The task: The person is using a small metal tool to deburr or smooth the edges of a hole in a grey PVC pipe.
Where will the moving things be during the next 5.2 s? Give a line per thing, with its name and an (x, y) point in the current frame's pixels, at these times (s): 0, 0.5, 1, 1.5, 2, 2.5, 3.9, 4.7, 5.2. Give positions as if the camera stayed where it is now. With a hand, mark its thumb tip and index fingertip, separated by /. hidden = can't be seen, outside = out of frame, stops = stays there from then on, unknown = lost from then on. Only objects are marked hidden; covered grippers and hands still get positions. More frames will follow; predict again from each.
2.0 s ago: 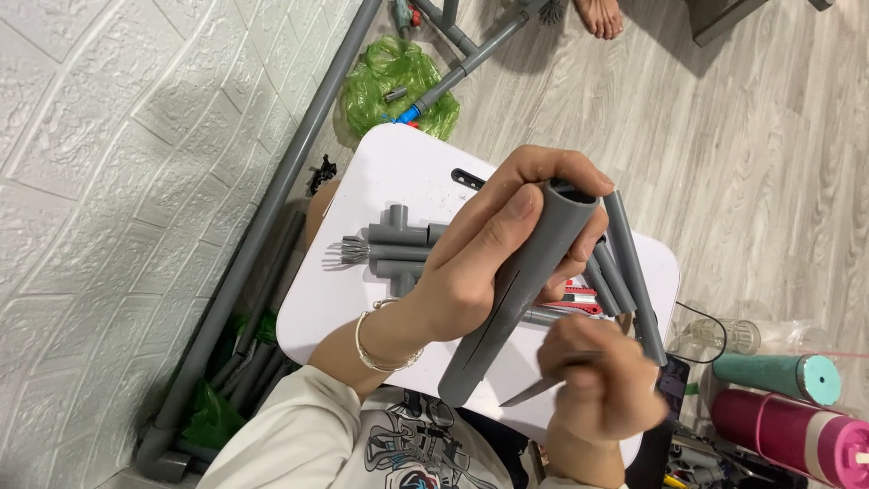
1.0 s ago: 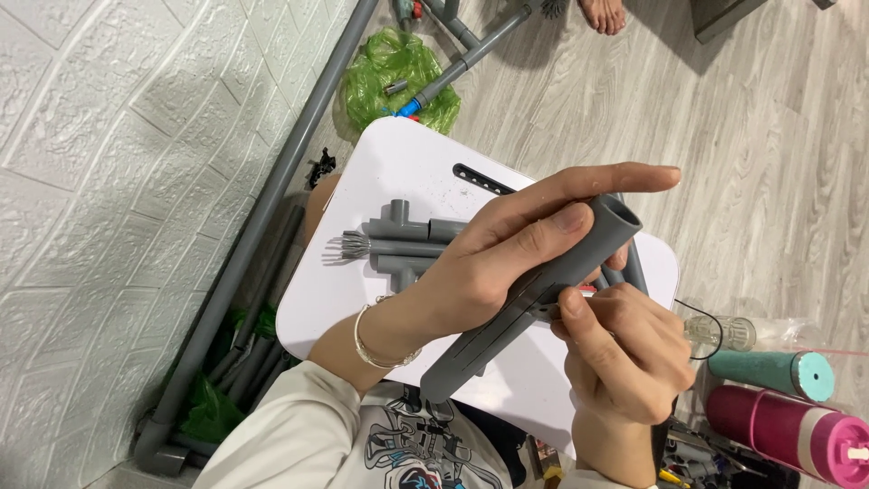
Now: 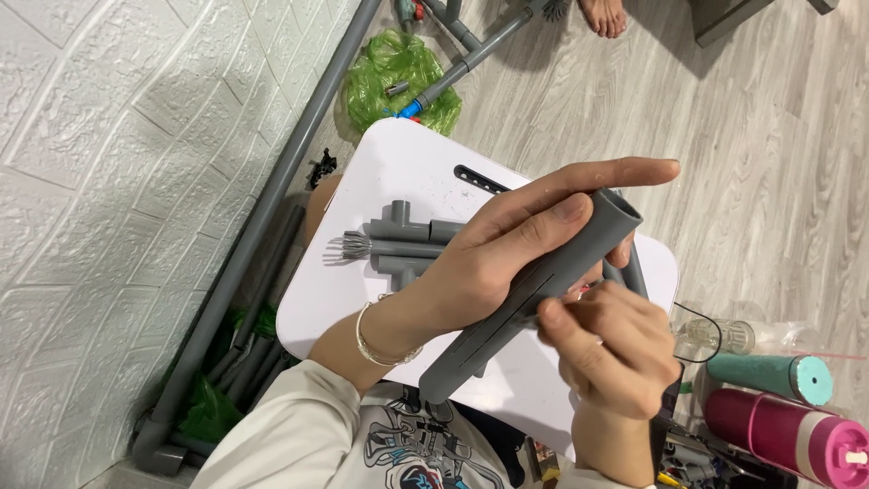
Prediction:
grey slotted PVC pipe: (532, 292) (535, 291) (526, 287) (522, 277) (507, 270) (495, 262) (503, 258) (491, 255) (487, 264)
small flat metal blade: (536, 319) (580, 288) (528, 348) (485, 376) (552, 330) (523, 312) (528, 292) stops
left hand: (583, 204)/(660, 170) (585, 205)/(668, 168) (569, 193)/(650, 155) (558, 180)/(624, 131) (516, 166)/(588, 135) (469, 200)/(518, 165) (476, 215)/(509, 176) (456, 208)/(498, 172) (450, 216)/(495, 185)
right hand: (543, 317)/(547, 306) (604, 275)/(614, 270) (548, 353)/(549, 320) (506, 380)/(479, 348) (577, 313)/(576, 298) (522, 322)/(538, 293) (526, 302)/(552, 266) (520, 301)/(541, 267) (526, 302)/(548, 267)

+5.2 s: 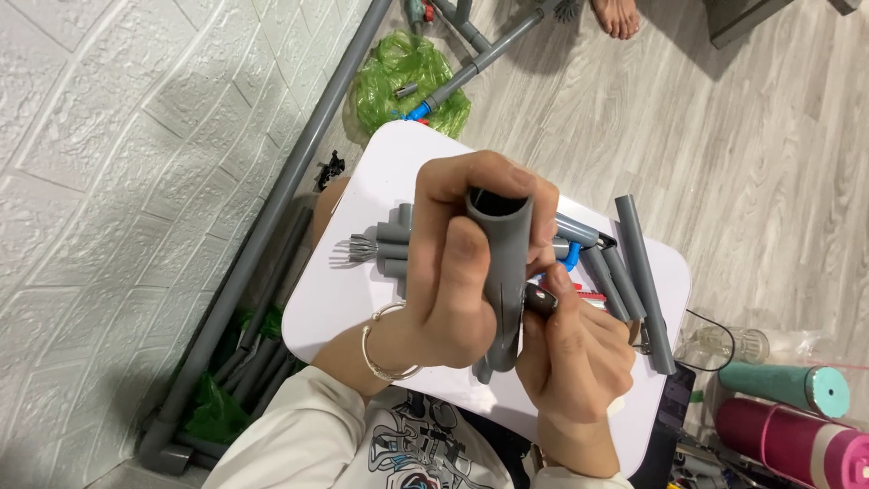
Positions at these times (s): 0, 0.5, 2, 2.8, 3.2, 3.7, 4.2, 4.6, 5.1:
grey slotted PVC pipe: (505, 274) (522, 280) (524, 281) (525, 273) (530, 270) (530, 271) (528, 269) (526, 267) (519, 267)
small flat metal blade: (539, 302) (543, 353) (546, 320) (545, 313) (547, 311) (547, 310) (545, 309) (544, 308) (533, 312)
left hand: (469, 225)/(514, 192) (506, 193)/(589, 164) (497, 225)/(559, 191) (499, 228)/(547, 191) (500, 222)/(550, 188) (498, 226)/(545, 190) (497, 219)/(549, 185) (492, 227)/(542, 186) (484, 223)/(532, 183)
right hand: (540, 310)/(563, 275) (549, 353)/(555, 306) (545, 327)/(578, 299) (544, 324)/(573, 294) (545, 323)/(574, 290) (543, 322)/(570, 291) (541, 321)/(567, 291) (540, 319)/(565, 284) (528, 324)/(554, 288)

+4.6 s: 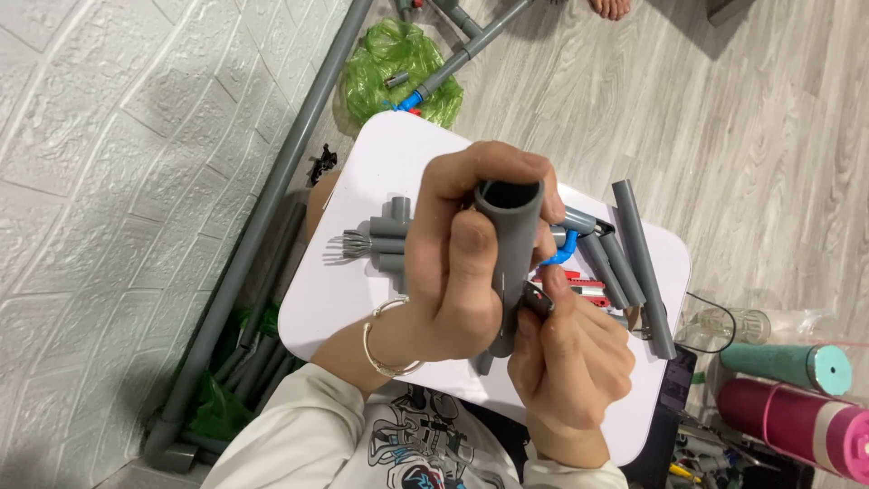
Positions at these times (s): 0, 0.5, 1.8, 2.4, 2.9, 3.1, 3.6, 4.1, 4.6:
grey slotted PVC pipe: (512, 264) (505, 263) (503, 272) (505, 266) (514, 274) (505, 269) (505, 273) (494, 267) (507, 274)
small flat metal blade: (538, 302) (527, 306) (529, 314) (526, 315) (537, 315) (529, 313) (530, 311) (522, 313) (533, 310)
left hand: (474, 223)/(527, 178) (465, 219)/(517, 175) (458, 235)/(513, 195) (455, 226)/(512, 183) (467, 240)/(527, 197) (459, 228)/(521, 185) (460, 234)/(517, 192) (444, 224)/(503, 183) (461, 233)/(526, 195)
right hand: (534, 313)/(558, 276) (522, 318)/(548, 281) (524, 324)/(553, 289) (524, 323)/(550, 291) (531, 322)/(560, 288) (525, 325)/(552, 289) (525, 321)/(551, 285) (519, 318)/(543, 288) (529, 323)/(556, 286)

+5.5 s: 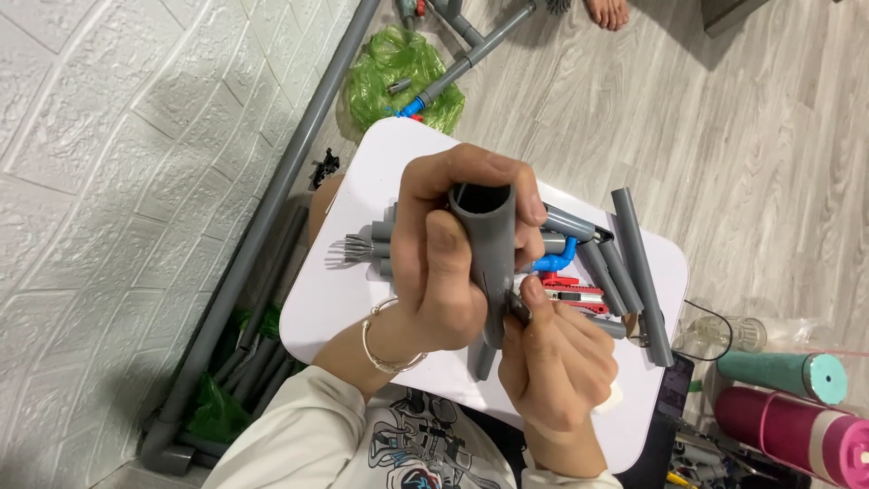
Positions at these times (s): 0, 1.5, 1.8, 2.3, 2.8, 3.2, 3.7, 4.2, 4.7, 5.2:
grey slotted PVC pipe: (492, 265) (501, 256) (502, 256) (498, 256) (499, 250) (508, 254) (505, 252) (494, 247) (475, 244) (479, 243)
small flat metal blade: (519, 308) (526, 302) (526, 302) (524, 297) (525, 297) (530, 296) (527, 287) (517, 291) (564, 311) (562, 309)
left hand: (444, 218)/(506, 179) (461, 211)/(523, 172) (463, 204)/(522, 170) (460, 209)/(525, 173) (465, 199)/(523, 167) (472, 204)/(532, 168) (469, 200)/(527, 167) (454, 191)/(512, 154) (421, 159)/(488, 119) (417, 152)/(472, 116)
right hand: (513, 317)/(540, 285) (523, 312)/(545, 278) (524, 315)/(546, 283) (523, 309)/(544, 271) (520, 308)/(543, 276) (527, 306)/(551, 276) (523, 303)/(546, 270) (515, 303)/(536, 272) (602, 291)/(595, 232) (568, 309)/(540, 234)

